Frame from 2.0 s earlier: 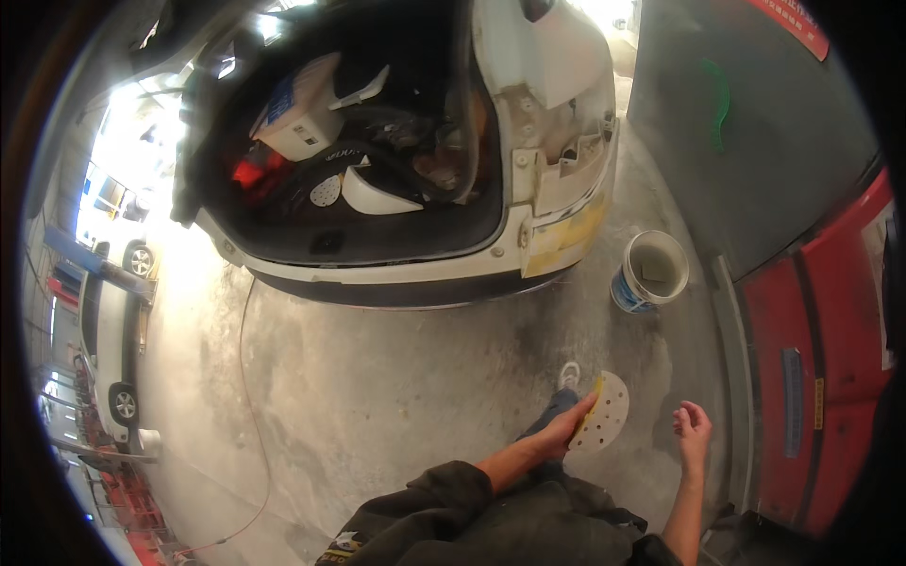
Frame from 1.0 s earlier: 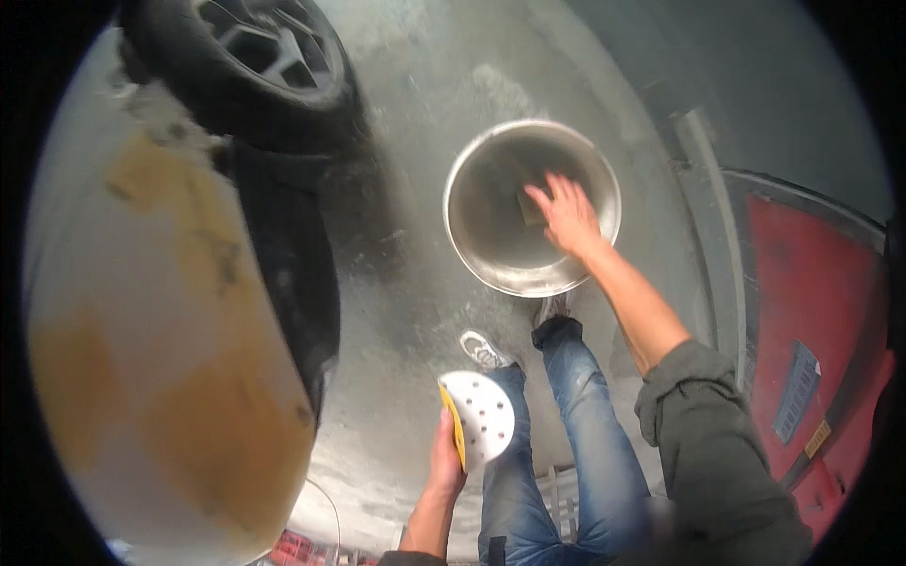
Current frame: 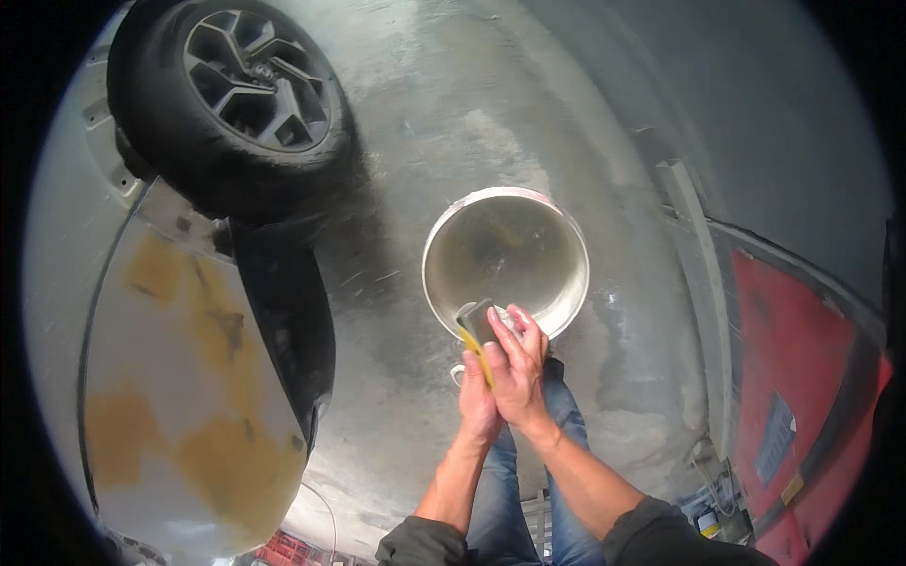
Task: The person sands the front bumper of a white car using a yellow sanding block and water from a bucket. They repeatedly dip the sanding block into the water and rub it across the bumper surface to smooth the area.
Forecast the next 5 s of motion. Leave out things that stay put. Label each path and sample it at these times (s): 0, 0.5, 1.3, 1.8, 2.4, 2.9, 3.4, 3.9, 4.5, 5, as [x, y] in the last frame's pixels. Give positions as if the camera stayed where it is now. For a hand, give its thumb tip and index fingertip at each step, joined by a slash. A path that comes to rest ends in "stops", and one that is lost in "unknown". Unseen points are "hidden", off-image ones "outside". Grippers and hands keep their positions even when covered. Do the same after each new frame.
yellow and white sandpaper disc: [474, 347] [498, 300] [183, 412] [160, 354] [148, 401] [144, 392] [171, 479] [159, 360] [165, 446] [148, 335]
grey-green sanding block: [481, 323] [387, 347] [190, 386] [177, 325] [162, 363] [159, 357] [178, 448] [173, 323] [174, 415] [161, 293]
left hand: [469, 350]/[487, 327] [460, 334]/[429, 318] [183, 544]/[149, 544] [195, 536]/[139, 505] [198, 539]/[140, 507] [195, 539]/[139, 506] [188, 536]/[133, 503] stops
right hand: [477, 352]/[492, 312] [492, 307]/[489, 279] [180, 425]/[175, 373] [154, 369]/[167, 322] [139, 398]/[146, 343] [142, 400]/[151, 353] [168, 478]/[161, 437] [153, 362]/[167, 310] [158, 442]/[153, 398] [142, 343]/[152, 291]

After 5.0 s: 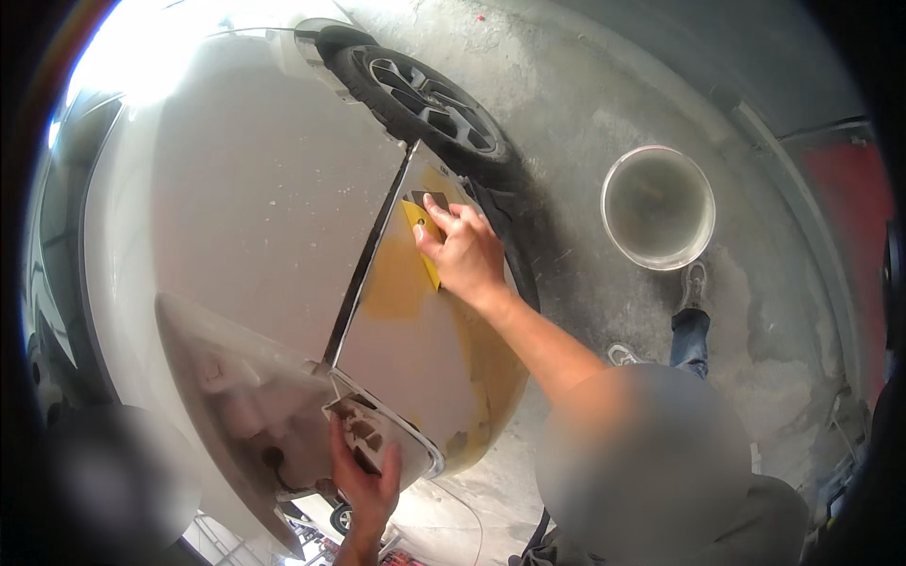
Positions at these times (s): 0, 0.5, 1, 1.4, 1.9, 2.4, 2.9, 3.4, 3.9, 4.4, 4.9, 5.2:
yellow and white sandpaper disc: [420, 233] [423, 317] [419, 310] [407, 295] [383, 275] [381, 330] [376, 311] [409, 250] [406, 329] [417, 299] [412, 232] [368, 350]
grey-green sanding block: [433, 207] [438, 291] [434, 281] [422, 266] [405, 244] [394, 297] [400, 275] [423, 222] [423, 302] [435, 275] [424, 204] [383, 314]
right hand: [417, 236]/[427, 204] [421, 328]/[426, 285] [417, 316]/[420, 277] [404, 307]/[410, 261] [383, 287]/[391, 242] [380, 332]/[386, 280] [384, 327]/[385, 278] [406, 250]/[418, 215] [407, 341]/[412, 297] [418, 316]/[421, 272] [409, 239]/[416, 197] [377, 360]/[363, 310]

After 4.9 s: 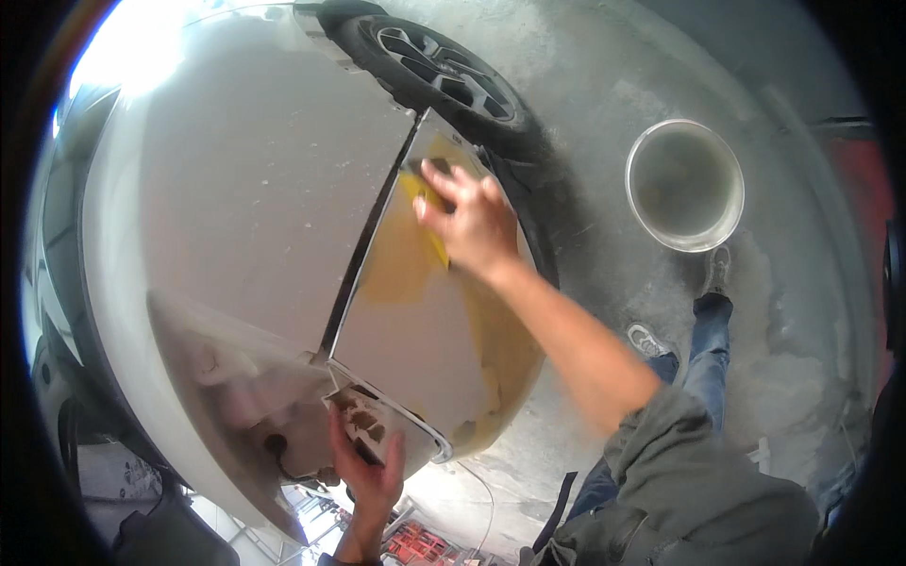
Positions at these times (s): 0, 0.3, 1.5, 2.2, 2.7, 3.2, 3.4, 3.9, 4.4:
yellow and white sandpaper disc: [422, 205] [372, 336] [562, 309] [556, 288] [548, 260] [683, 251] [687, 248] [679, 266] [474, 223]
grey-green sanding block: [435, 174] [387, 296] [557, 291] [547, 261] [534, 222] [684, 227] [687, 225] [681, 243] [467, 193]
left hand: [399, 438]/[328, 407] [394, 442]/[323, 412] [374, 458]/[301, 436] [381, 472]/[336, 453] [460, 349]/[422, 297] [443, 329]/[404, 263] [430, 386]/[385, 318] [414, 305]/[387, 259] [375, 385]/[326, 379]
right hand: [419, 212]/[426, 167] [382, 345]/[365, 293] [564, 327]/[559, 287] [698, 205]/[687, 199] [572, 270]/[524, 228] [693, 268]/[670, 224] [697, 265]/[677, 220] [678, 280]/[666, 232] [466, 231]/[467, 184]

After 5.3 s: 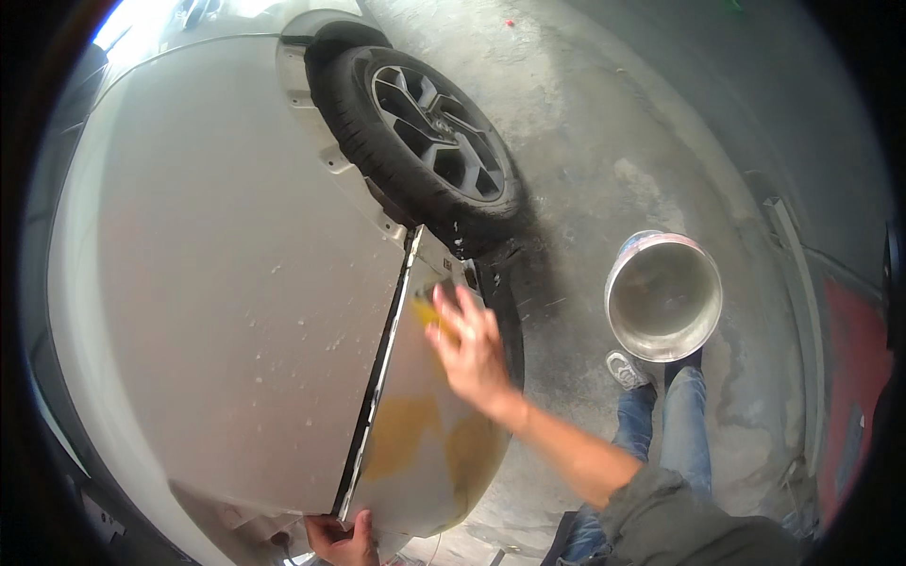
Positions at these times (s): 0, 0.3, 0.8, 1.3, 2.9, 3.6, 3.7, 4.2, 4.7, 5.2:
yellow and white sandpaper disc: [429, 316] [424, 326] [444, 283] [438, 338] [424, 284] [433, 295] [424, 314] [440, 334] [441, 308] [434, 336]
grey-green sanding block: [440, 294] [438, 302] [453, 256] [450, 315] [436, 254] [447, 273] [436, 289] [443, 307] [442, 278] [440, 306]
left hand: [359, 509]/[332, 515] [358, 508]/[334, 521] [352, 510]/[331, 526] [342, 514]/[323, 529] [343, 515]/[319, 530] [343, 516]/[318, 528] [344, 516]/[320, 529] [370, 511]/[339, 520] [369, 506]/[340, 517] [355, 515]/[327, 528]
right hand: [428, 332]/[435, 291] [424, 342]/[429, 300] [440, 289]/[448, 252] [439, 354]/[445, 313] [424, 301]/[427, 261] [430, 327]/[435, 289] [426, 327]/[427, 286] [443, 351]/[437, 310] [439, 323]/[438, 279] [438, 352]/[438, 312]

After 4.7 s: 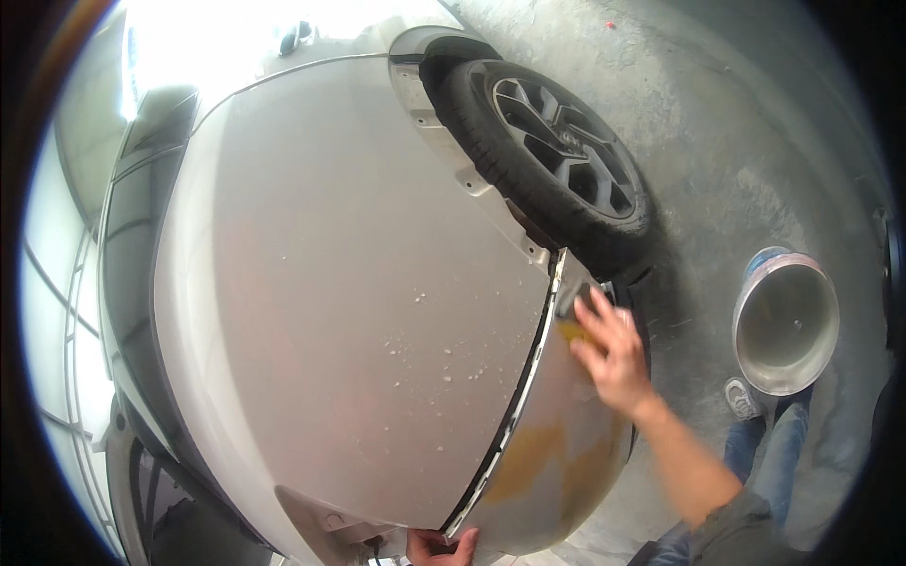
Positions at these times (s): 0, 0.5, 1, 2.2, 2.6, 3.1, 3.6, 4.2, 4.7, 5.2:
yellow and white sandpaper disc: [576, 334] [567, 362] [579, 314] [562, 339] [555, 323] [601, 369] [581, 338] [600, 339] [590, 339] [577, 365]
grey-green sanding block: [579, 304] [575, 332] [588, 292] [577, 316] [565, 293] [607, 347] [593, 313] [603, 319] [600, 316] [588, 339]
left hand: [472, 520]/[439, 527] [453, 526]/[421, 535] [445, 526]/[420, 533] [436, 529]/[408, 538] [434, 530]/[403, 521] [427, 533]/[401, 527] [422, 536]/[394, 533] [415, 538]/[394, 540] [426, 535]/[395, 527] [423, 538]/[399, 539]
right hand: [573, 349]/[575, 305] [569, 378]/[573, 338] [579, 327]/[585, 291] [563, 353]/[568, 314] [560, 336]/[556, 293] [597, 384]/[599, 349] [584, 353]/[589, 316] [605, 353]/[602, 317] [591, 349]/[596, 316] [584, 378]/[585, 343]

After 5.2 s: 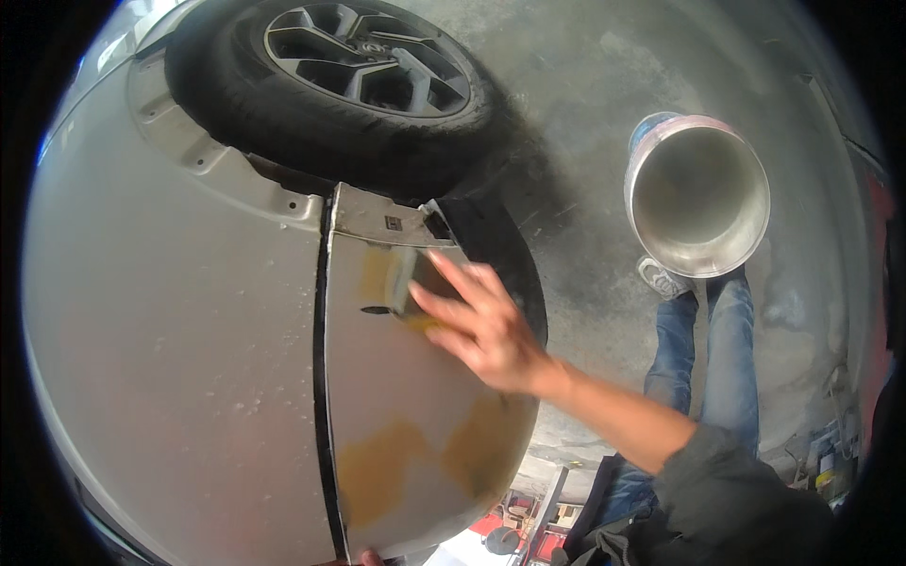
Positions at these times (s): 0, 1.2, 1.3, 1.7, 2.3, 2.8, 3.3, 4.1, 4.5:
yellow and white sandpaper disc: [418, 323] [399, 274] [450, 322] [476, 331] [468, 308] [691, 206] [658, 211] [686, 232] [668, 157]
grey-green sanding block: [420, 284] [402, 236] [451, 289] [478, 298] [476, 278] hidden hidden [683, 217] hidden
left hand: [360, 546]/[344, 551] [356, 544]/[339, 546] [356, 546]/[336, 548] [358, 540]/[322, 543] [354, 551]/[324, 549] outside [402, 527]/[368, 535] [508, 284]/[469, 249] [512, 251]/[473, 238]
right hand: [434, 334]/[416, 293] [407, 291]/[395, 241] [453, 335]/[444, 288] [477, 343]/[478, 296] [472, 322]/[472, 272] [697, 206]/[685, 185] [659, 238]/[650, 222] [696, 243]/[682, 213] [673, 169]/[665, 149]

